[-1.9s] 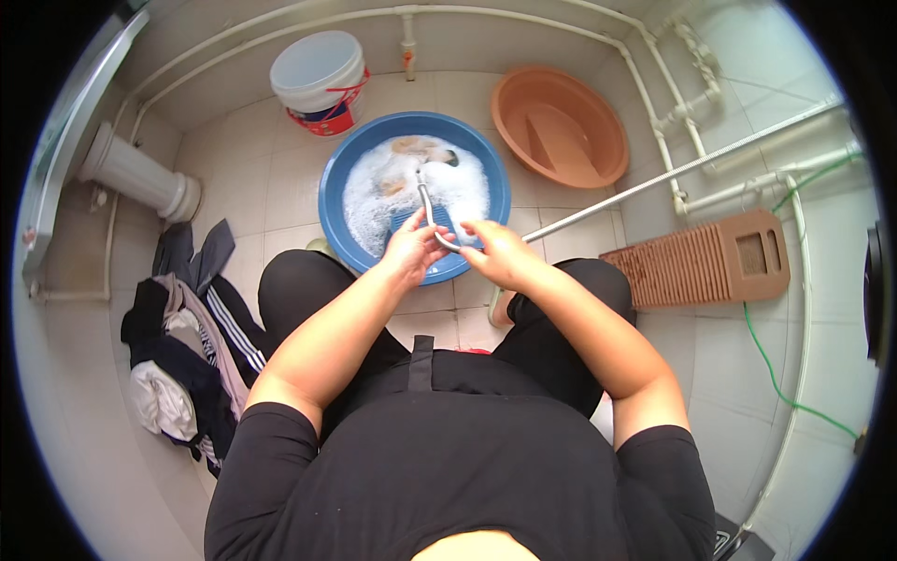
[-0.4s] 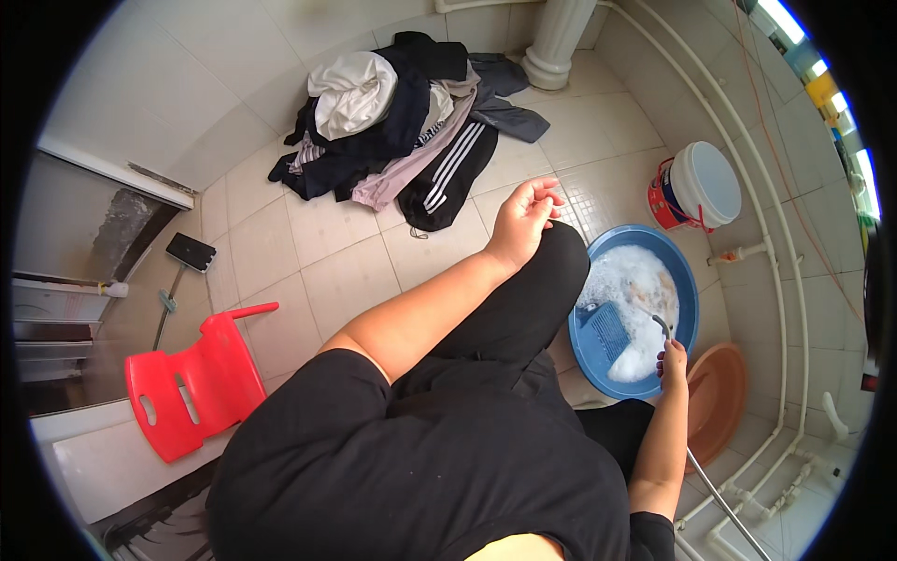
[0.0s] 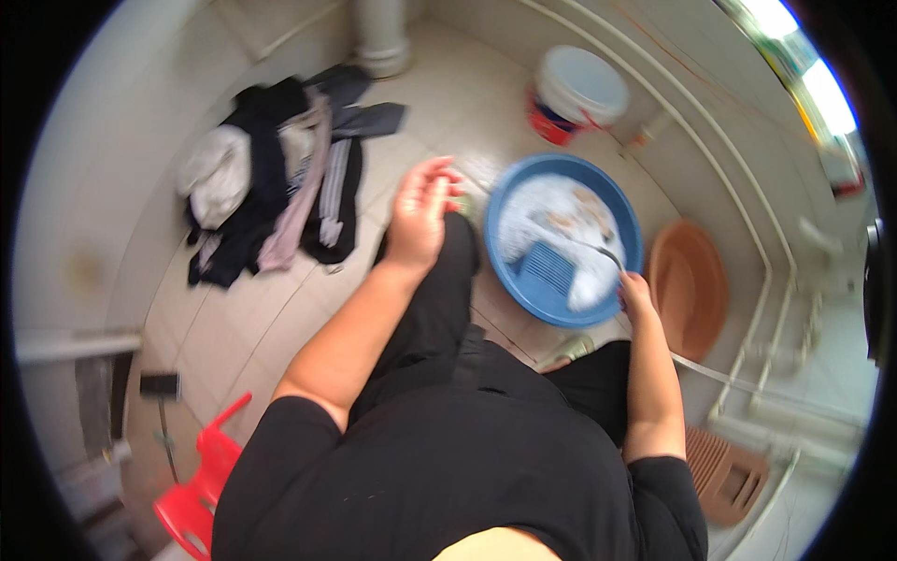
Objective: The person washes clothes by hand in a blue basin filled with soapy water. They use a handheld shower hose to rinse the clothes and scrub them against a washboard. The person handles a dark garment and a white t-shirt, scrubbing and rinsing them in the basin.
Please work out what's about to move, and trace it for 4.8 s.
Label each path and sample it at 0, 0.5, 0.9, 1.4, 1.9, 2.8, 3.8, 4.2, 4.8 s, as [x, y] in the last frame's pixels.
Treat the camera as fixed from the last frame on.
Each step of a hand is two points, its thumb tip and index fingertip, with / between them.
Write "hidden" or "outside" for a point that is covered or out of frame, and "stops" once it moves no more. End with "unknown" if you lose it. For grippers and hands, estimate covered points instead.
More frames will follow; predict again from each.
metal shower hose: [618, 265] [643, 288] [654, 280] [653, 270] [650, 254] stops
white bucket with red handle and blue-red label: [580, 88] [580, 88] [580, 88] [580, 88] [581, 88] [501, 45] [474, 66] [487, 53] [476, 6]
white bucket with red handle and red label: [556, 122] [556, 122] [556, 122] [556, 122] [562, 128] [517, 93] [495, 109] [504, 99] [513, 63]
left hand: [445, 180]/[451, 160] [543, 196]/[551, 183] [588, 166]/[591, 157] [571, 107]/[562, 106] [559, 91]/[553, 103] [476, 51]/[477, 60] [478, 75]/[486, 79] [478, 54]/[476, 67] [463, 13]/[472, 16]
right hand: [621, 276]/[620, 276] [641, 297]/[635, 300] [652, 290]/[646, 294] [653, 278]/[644, 281] [651, 262]/[642, 265] stops

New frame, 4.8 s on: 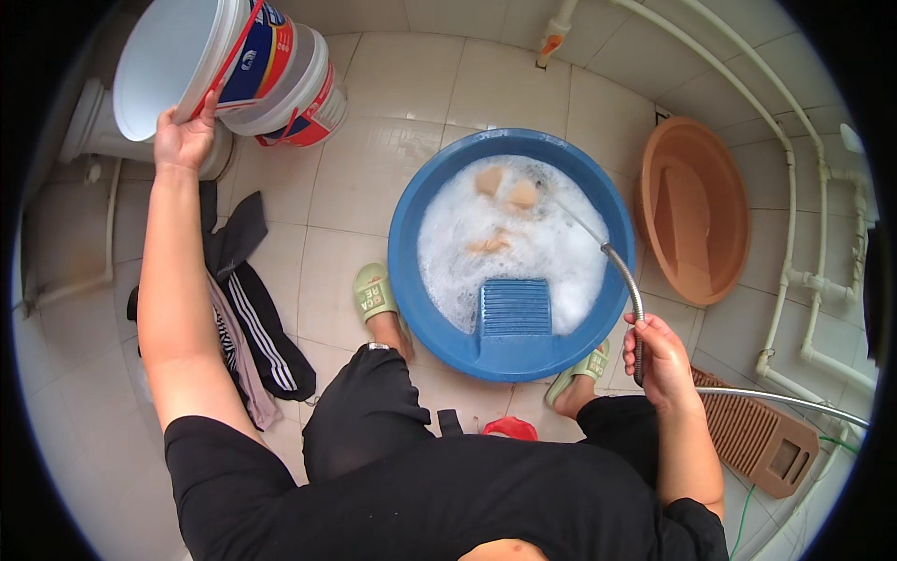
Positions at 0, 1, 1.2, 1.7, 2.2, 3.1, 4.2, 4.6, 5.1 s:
metal shower hose: [635, 296] [630, 272] [629, 262] [622, 264] [629, 255] [642, 311] [636, 344] [653, 354] [681, 371]
blue wash basin: [510, 254] [510, 254] [509, 254] [508, 254] [511, 261] [536, 300] [537, 313] [544, 336] [562, 331]
white bucket with red handle and blue-red label: [203, 59] [314, 186] stops
left hand: [179, 105]/[200, 85] [302, 247]/[320, 239] [340, 246]/[349, 249] [398, 243]/[396, 249] [403, 247]/[396, 260] [434, 292]/[426, 300] [450, 294]/[438, 280] [460, 307]/[455, 295] [462, 302]/[467, 288]
right hand: [641, 320]/[629, 320] [627, 291]/[634, 293] [631, 273]/[641, 270] [619, 269]/[632, 272] [626, 264]/[635, 275] [638, 315]/[648, 327] [631, 351]/[635, 364] [646, 361]/[646, 376] [673, 378]/[669, 390]

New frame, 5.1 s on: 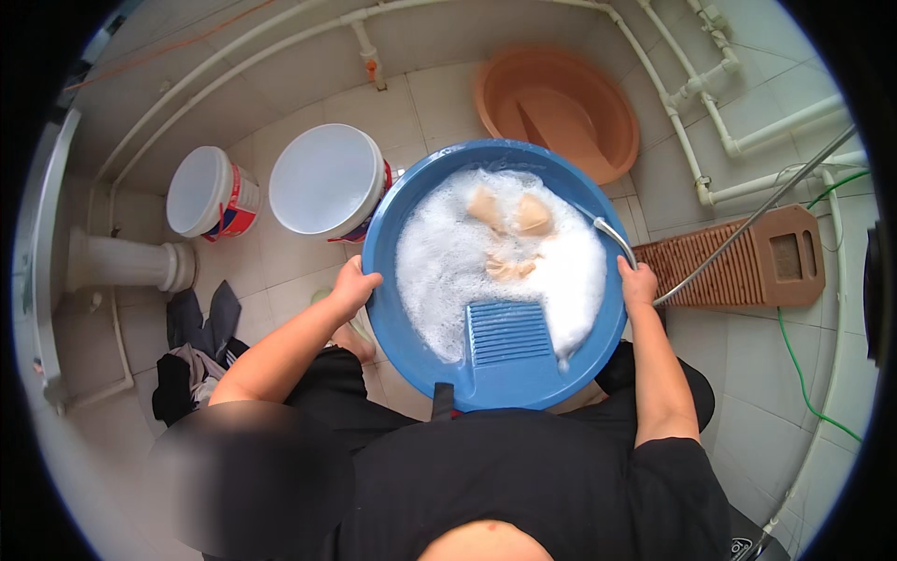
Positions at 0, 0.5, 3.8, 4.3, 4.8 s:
metal shower hose: [625, 247] [646, 155] [655, 265] [665, 270] [676, 148]
blue wash basin: [496, 275] [485, 239] [450, 235] [457, 241] [461, 227]
left hand: [379, 278]/[381, 268] [330, 243]/[327, 234] unknown
right hand: [619, 256]/[628, 271] [641, 175]/[648, 184] [564, 217]/[550, 221] [576, 231]/[563, 237] [681, 167]/[674, 156]

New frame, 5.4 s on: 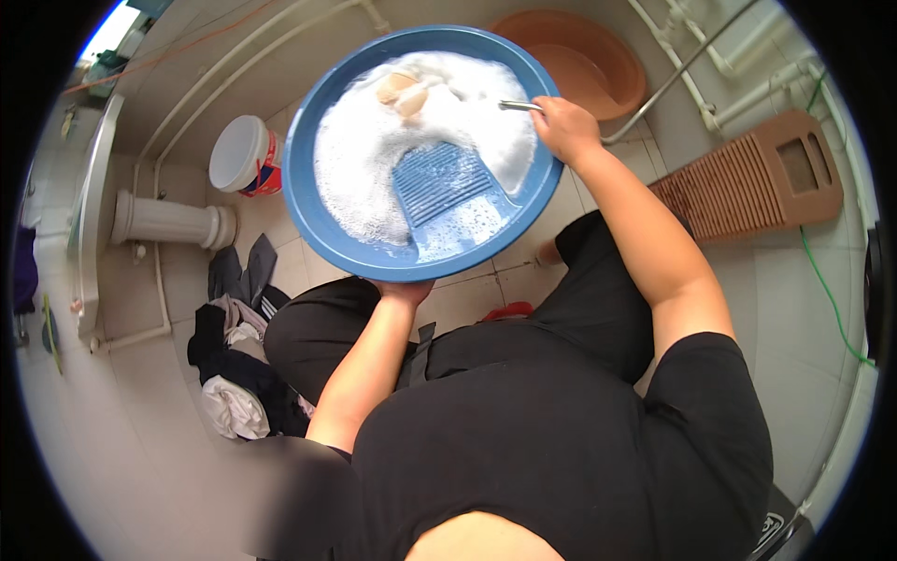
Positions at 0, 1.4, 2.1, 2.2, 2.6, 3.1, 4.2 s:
metal shower hose: [528, 107] [548, 129] [542, 122] [541, 123] [537, 117] [518, 113] [526, 122]
right hand: [535, 112]/[540, 106] [555, 137]/[554, 125] [549, 130]/[550, 122] [547, 129]/[548, 121] [541, 122]/[544, 117] [523, 119]/[528, 115] [532, 131]/[534, 123]

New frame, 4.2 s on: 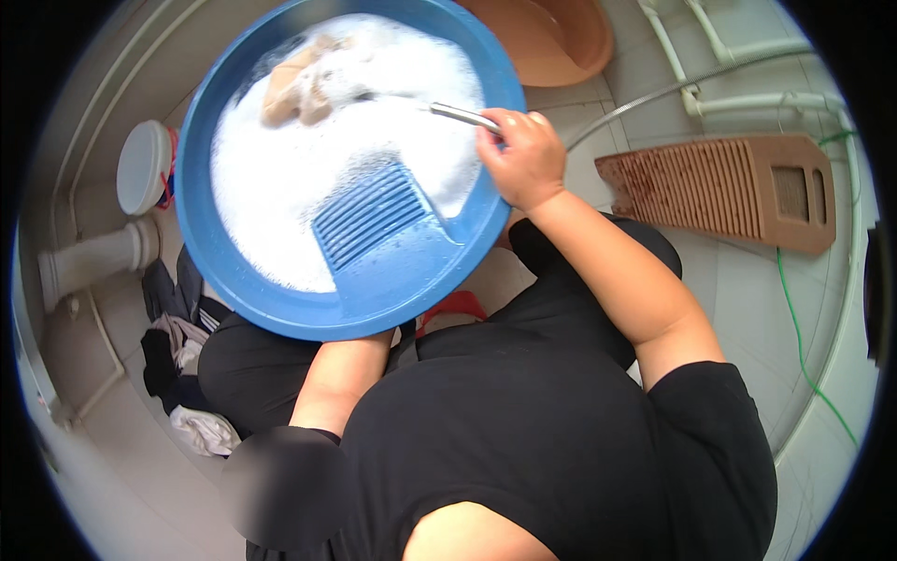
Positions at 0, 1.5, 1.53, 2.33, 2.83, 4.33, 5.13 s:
metal shower hose: [475, 119] [482, 89] [487, 85] [496, 100] [496, 91] [482, 94] [474, 90]
blue wash basin: [350, 165] [337, 146] [337, 149] [317, 175] [318, 175] [326, 166] [336, 165]
beige garment: [299, 84] [299, 84] [299, 84] [299, 84] [299, 84] [276, 125] [317, 143]
left hand: [375, 212]/[393, 189] [303, 309]/[322, 301] [291, 306]/[309, 295] [278, 262]/[268, 254] [279, 263]/[267, 254] [302, 167]/[299, 163] [340, 148]/[329, 140]
right hand: [483, 132]/[487, 120] [500, 96]/[504, 82] [497, 95]/[500, 81] [503, 109]/[507, 95] [504, 100]/[508, 86] [494, 106]/[496, 92] [489, 100]/[488, 90]

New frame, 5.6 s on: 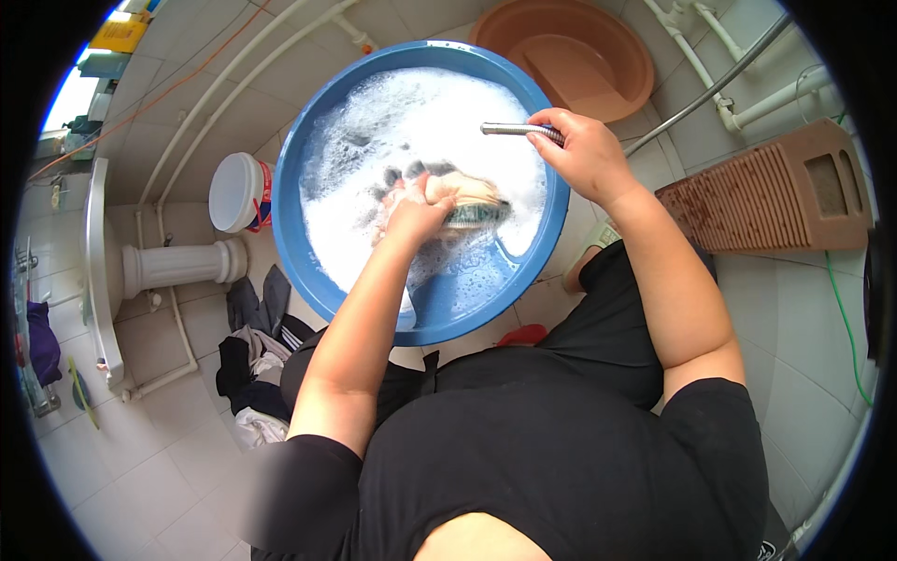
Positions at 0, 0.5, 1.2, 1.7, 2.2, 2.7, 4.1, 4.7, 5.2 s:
beige garment: [448, 198] [438, 197] [434, 202] [434, 189] [400, 160] [427, 195] [427, 185] [427, 184] [425, 196]
left hand: [441, 195]/[426, 184] [433, 191]/[424, 187] [429, 183]/[436, 165] [420, 172]/[433, 161] [376, 146]/[382, 143] [406, 175]/[406, 181] [414, 166]/[408, 158] [439, 199]/[432, 191] [413, 184]/[418, 154]

